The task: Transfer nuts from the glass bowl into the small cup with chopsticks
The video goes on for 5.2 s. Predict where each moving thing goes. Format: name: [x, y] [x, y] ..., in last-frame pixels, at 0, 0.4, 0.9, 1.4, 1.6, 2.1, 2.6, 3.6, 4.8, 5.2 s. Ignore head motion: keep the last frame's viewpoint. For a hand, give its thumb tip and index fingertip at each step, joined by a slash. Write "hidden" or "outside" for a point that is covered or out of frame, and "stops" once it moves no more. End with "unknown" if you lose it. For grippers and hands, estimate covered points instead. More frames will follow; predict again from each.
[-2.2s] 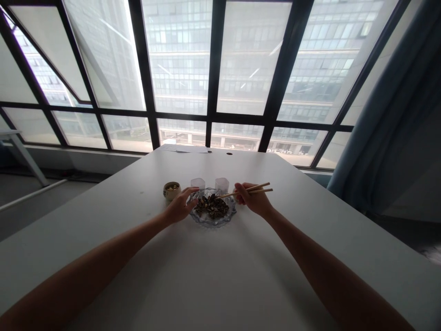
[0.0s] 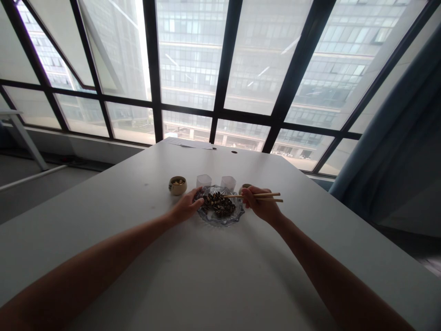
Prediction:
pair of wooden chopsticks: [254, 197] [258, 195] [255, 194] [262, 188] [282, 184] [262, 193] [255, 193] [244, 203] [281, 184] [281, 183]
left hand: [203, 199]/[203, 187] [203, 199]/[204, 188] [203, 198]/[203, 187] [203, 199]/[203, 187] [203, 199]/[204, 187] [203, 199]/[203, 187] [203, 199]/[204, 188] [203, 199]/[204, 187] [231, 187]/[232, 169] [231, 187]/[237, 166]
right hand: [242, 190]/[243, 201] [247, 186]/[245, 196] [244, 185]/[244, 196] [264, 172]/[256, 187] [275, 170]/[269, 182] [251, 177]/[252, 197] [247, 181]/[245, 195] [231, 198]/[232, 206] [287, 170]/[273, 182] [285, 170]/[271, 180]

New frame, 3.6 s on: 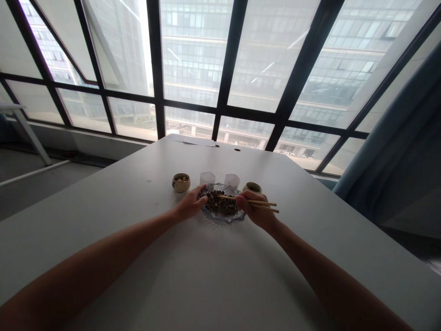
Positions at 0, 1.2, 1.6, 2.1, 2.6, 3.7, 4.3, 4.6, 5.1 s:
pair of wooden chopsticks: [249, 201] [287, 183] [288, 182] [286, 182] [275, 184] [254, 192] [264, 187] [264, 181] [246, 177]
left hand: [207, 197]/[207, 185] [234, 185]/[236, 167] [235, 185]/[241, 164] [212, 178]/[215, 166] [210, 183]/[219, 166] [208, 182]/[206, 166] [206, 184]/[208, 166] [206, 184]/[211, 166] [207, 184]/[212, 166]
right hand: [236, 196]/[237, 204] [295, 169]/[279, 180] [293, 169]/[277, 179] [293, 168]/[275, 179] [280, 169]/[263, 180] [243, 184]/[245, 199] [264, 171]/[257, 186] [267, 166]/[254, 178] [243, 166]/[237, 176]

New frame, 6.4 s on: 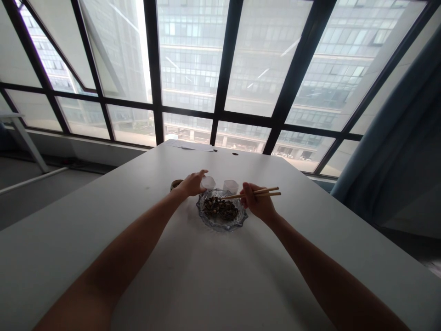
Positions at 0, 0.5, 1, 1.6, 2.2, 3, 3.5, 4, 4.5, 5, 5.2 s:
pair of wooden chopsticks: [252, 194] [231, 185] [242, 195] [258, 187] [225, 177] [241, 196] [242, 194] [280, 184] [284, 185] [277, 185] [266, 193]
left hand: [205, 189]/[208, 172] [205, 189]/[209, 172] [205, 189]/[205, 174] [187, 195]/[181, 179] [188, 197]/[183, 179] [187, 194]/[180, 178] [187, 193]/[179, 176] [230, 189]/[226, 173] [231, 190]/[235, 171] [230, 189]/[231, 173] [230, 186]/[228, 173]
right hand: [244, 181]/[241, 194] [225, 178]/[226, 189] [235, 185]/[233, 196] [262, 172]/[252, 186] [219, 166]/[215, 179] [236, 183]/[234, 196] [238, 183]/[235, 195] [284, 169]/[274, 181] [287, 170]/[273, 182] [273, 168]/[265, 186] [253, 180]/[255, 199]

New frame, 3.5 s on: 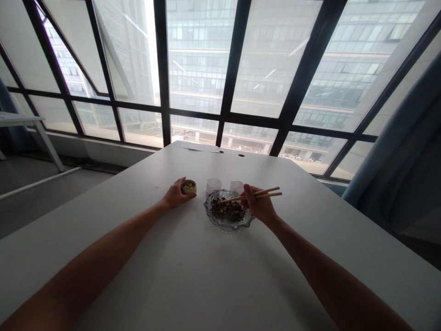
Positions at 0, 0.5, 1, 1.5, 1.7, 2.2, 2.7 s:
pair of wooden chopsticks: [249, 196] [287, 186] [292, 187] [285, 187] [273, 195] [273, 192] [267, 195]
left hand: [195, 194]/[186, 177] [237, 190]/[233, 175] [238, 192]/[242, 173] [237, 191]/[237, 175] [236, 188]/[234, 175] [199, 185]/[198, 181] [195, 188]/[195, 184]
right hand: [245, 184]/[242, 197] [291, 172]/[282, 183] [295, 172]/[281, 184] [281, 171]/[272, 188] [260, 182]/[262, 201] [266, 178]/[262, 193] [257, 183]/[258, 198]

